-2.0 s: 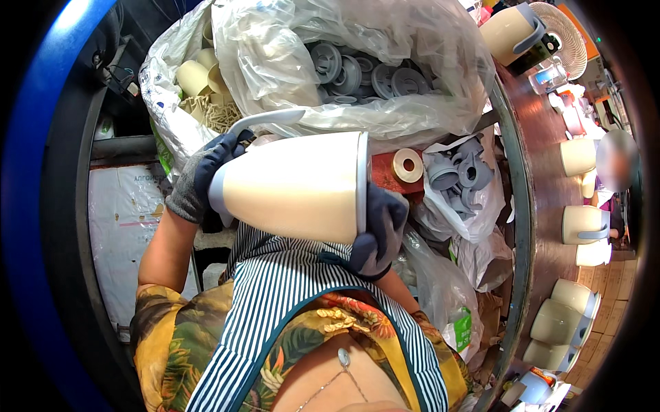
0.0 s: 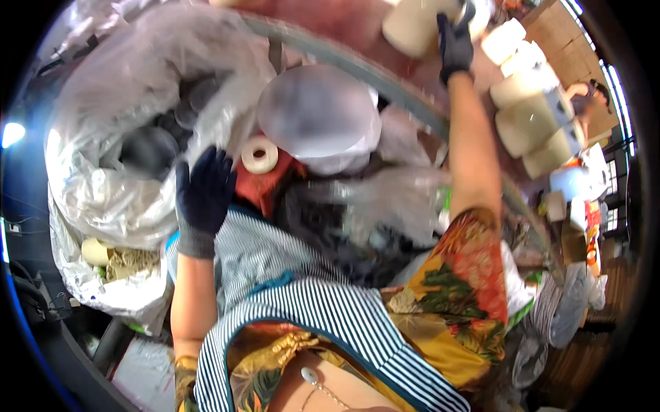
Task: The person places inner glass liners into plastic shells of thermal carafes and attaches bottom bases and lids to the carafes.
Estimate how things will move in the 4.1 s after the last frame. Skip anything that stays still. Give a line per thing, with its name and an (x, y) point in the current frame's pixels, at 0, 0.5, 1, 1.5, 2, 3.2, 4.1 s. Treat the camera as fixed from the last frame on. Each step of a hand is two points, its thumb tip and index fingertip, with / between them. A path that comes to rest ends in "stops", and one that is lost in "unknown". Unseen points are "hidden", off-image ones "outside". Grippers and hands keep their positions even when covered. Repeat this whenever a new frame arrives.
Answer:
gray carafe top with handle: hidden hidden (348, 238) (224, 225) (202, 233) (210, 205) (235, 166)
left hand: (186, 160)/(215, 145) (165, 222)/(187, 209) (164, 245)/(182, 230) (217, 217)/(226, 208) (191, 228)/(202, 217) (221, 231)/(243, 244) (188, 315)/(195, 319)
right hand: (455, 20)/(471, 20) (355, 254)/(364, 238) (345, 250)/(351, 234) (276, 238)/(267, 201) (264, 219)/(252, 189) (267, 210)/(263, 177) (279, 170)/(286, 144)

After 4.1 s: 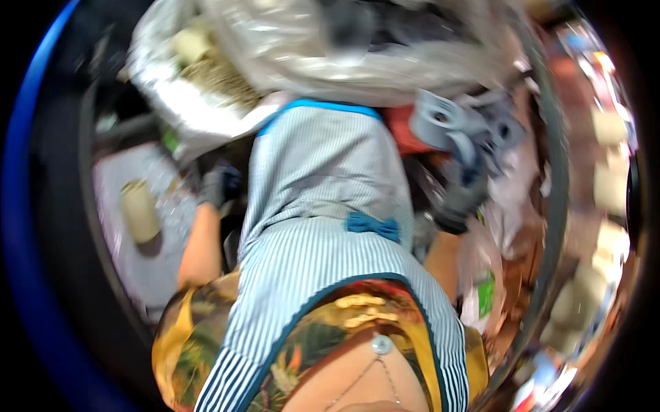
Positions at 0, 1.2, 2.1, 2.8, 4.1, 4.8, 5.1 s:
cream plastic carafe shell: (140, 211) (198, 153) (327, 109) (330, 115) (334, 176) (339, 179) (341, 183)
gray carafe top with handle: (438, 121) (442, 110) (442, 111) (442, 111) (363, 106) (366, 118) (370, 126)
left hand: (229, 167)/(231, 175) (160, 185)/(166, 168) (355, 145)/(355, 111) (351, 164)/(351, 122) (335, 115)/(342, 101) (329, 99)/(349, 110) (347, 136)/(364, 118)
right hand: (453, 157)/(475, 148) (449, 130)/(465, 126) (316, 159)/(369, 104) (321, 156)/(362, 104) (404, 100)/(389, 119) (401, 118)/(394, 122) (396, 126)/(393, 131)

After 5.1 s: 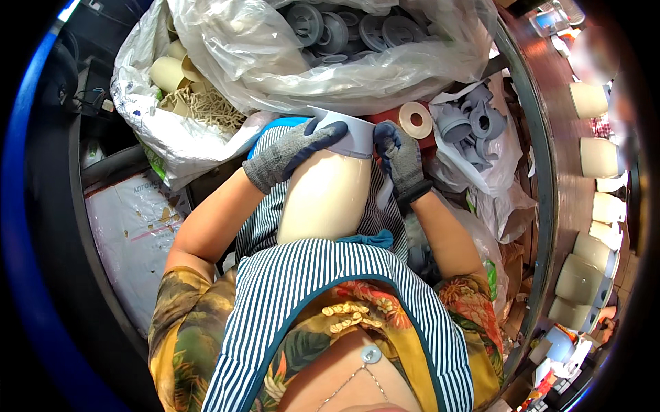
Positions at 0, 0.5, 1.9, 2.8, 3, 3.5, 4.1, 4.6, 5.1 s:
cream plastic carafe shell: (326, 196) (312, 197) (413, 106) (241, 121) (258, 115) (282, 135) (301, 153) (309, 134) (328, 179)
gray carafe top with handle: (346, 135) (315, 139) (438, 88) (179, 162) (195, 162) (218, 181) (220, 183) (199, 169) (273, 187)
gray round carafe base: hidden hidden hidden (361, 34) (367, 144) (385, 144) (379, 139) (402, 125) (395, 186)
cream ring-shaped roll: (416, 119) (418, 117) (431, 174) (412, 124) stops
left hand: (326, 148)/(340, 128) (298, 155)/(309, 133) (470, 112)/(468, 96) (161, 152)/(159, 131) (167, 140)/(173, 120) (191, 147)/(201, 127) (204, 132)/(224, 118) (166, 145)/(172, 101) (261, 205)/(276, 131)
right hand: (373, 130)/(372, 135) (399, 122)/(414, 113) (433, 169)/(444, 154) (351, 60)/(367, 33) (352, 174)/(357, 141) (392, 155)/(400, 137) (387, 191)/(391, 140) (460, 170)/(408, 98) (379, 152)/(370, 127)

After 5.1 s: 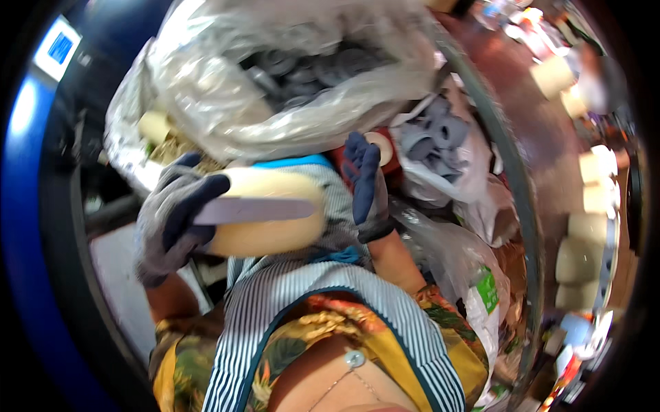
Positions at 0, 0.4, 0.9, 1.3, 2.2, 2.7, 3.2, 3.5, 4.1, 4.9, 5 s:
cream plastic carafe shell: (263, 212) (513, 130) hidden hidden hidden hidden hidden hidden hidden hidden hidden
gray carafe top with handle: (194, 218) (578, 109) hidden hidden hidden hidden hidden hidden hidden hidden hidden
gray round carafe base: (323, 209) (461, 141) hidden hidden hidden hidden hidden hidden hidden hidden hidden
gray carafe top with handle: hidden hidden hidden hidden hidden hidden hidden (416, 235) (312, 179) (381, 138) (387, 128)
white plastic bag of gray parts: (438, 149) (438, 149) (438, 149) (440, 137) (439, 135) (445, 137) stops
left hand: (213, 238)/(218, 180) (239, 144)/(233, 84) (314, 150)/(318, 137) (386, 149)/(376, 131) (402, 111)/(398, 109) (359, 148)/(364, 138) (251, 163)/(256, 152) (359, 250)/(380, 200) (285, 153)/(314, 147) (149, 213)/(143, 208) (129, 242)/(119, 250)
right hand: (327, 182)/(319, 161) (563, 177)/(548, 171) (445, 175)/(457, 161) (422, 173)/(427, 163) (422, 127)/(418, 111) (402, 265)/(409, 257) (364, 255)/(377, 253) (415, 236)/(427, 214) (351, 213)/(362, 182) (400, 162)/(407, 154) (405, 150)/(412, 145)

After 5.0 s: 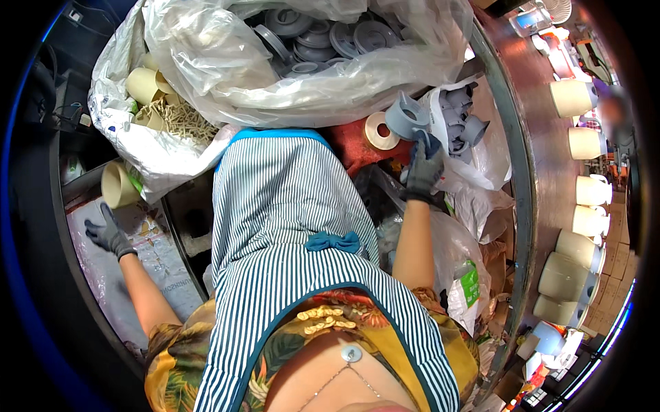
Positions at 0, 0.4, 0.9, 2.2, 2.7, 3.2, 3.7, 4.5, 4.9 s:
cream ring-shaped roll: (383, 130) (383, 130) (383, 130) (383, 130) (383, 130) (383, 130) (383, 130) (383, 129) (446, 162)
gray carafe top with handle: (407, 117) (398, 114) (374, 127) (382, 120) (394, 116) (310, 124) (293, 130) (285, 146) (411, 107)
cream plastic carafe shell: (121, 184) (110, 210) (88, 240) (274, 156) (256, 189) (288, 195) (288, 196) (285, 207) (377, 144)
left hand: (109, 203)/(98, 211) (133, 190)/(119, 203) (109, 235)/(108, 230) (180, 100)/(178, 82) (199, 131)/(239, 106) (277, 155)/(283, 130) (270, 142)/(280, 118) (278, 163)/(276, 134) (398, 148)/(403, 69)
right hand: (419, 143)/(426, 139) (412, 135)/(426, 130) (360, 157)/(373, 133) (284, 201)/(295, 123) (393, 128)/(423, 118) (363, 125)/(354, 135) (339, 123)/(336, 128) (365, 133)/(384, 121) (452, 163)/(466, 152)

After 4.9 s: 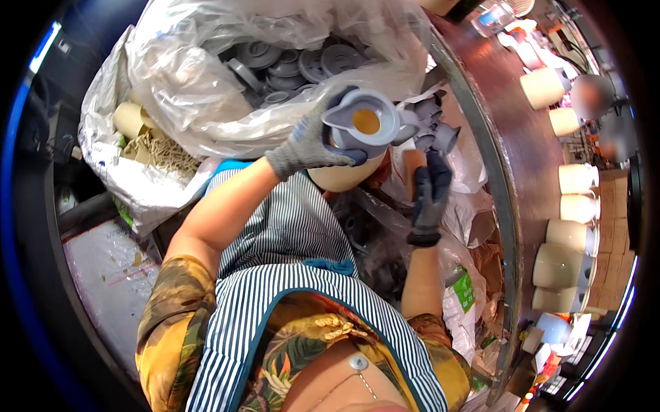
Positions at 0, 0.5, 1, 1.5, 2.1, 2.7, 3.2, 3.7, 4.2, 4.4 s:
cream ring-shaped roll: (415, 170) (391, 98) (373, 174) (363, 149) (363, 149) (363, 149) (363, 149) (363, 149) (363, 149) hidden
gray carafe top with handle: (364, 123) (367, 128) (312, 107) (125, 236) (159, 215) (162, 249) (154, 227) (151, 234) (179, 242) (179, 236)
cream plastic carafe shell: (345, 163) (345, 150) (340, 139) (176, 191) (213, 160) (223, 193) (223, 185) (242, 198) (253, 217) (247, 193)
gray round carafe base: hidden hidden hidden hidden (306, 183) (302, 152) (297, 153) (324, 178) (332, 202) (314, 174)
left hand: (359, 164)/(354, 87) (350, 140)/(358, 93) (323, 116)/(335, 81) (108, 230)/(109, 208) (128, 187)/(139, 173) (130, 213)/(141, 187) (130, 181)/(149, 168) (147, 223)/(142, 173) (140, 205)/(165, 178) (157, 186)/(173, 173)
right hand: (420, 169)/(433, 156) (400, 102)/(409, 78) (360, 192)/(365, 169) (237, 76)/(243, 52) (316, 184)/(330, 160) (332, 177)/(317, 144) (322, 191)/(304, 151) (394, 146)/(344, 113) (344, 273)/(327, 158) (394, 203)/(351, 113)

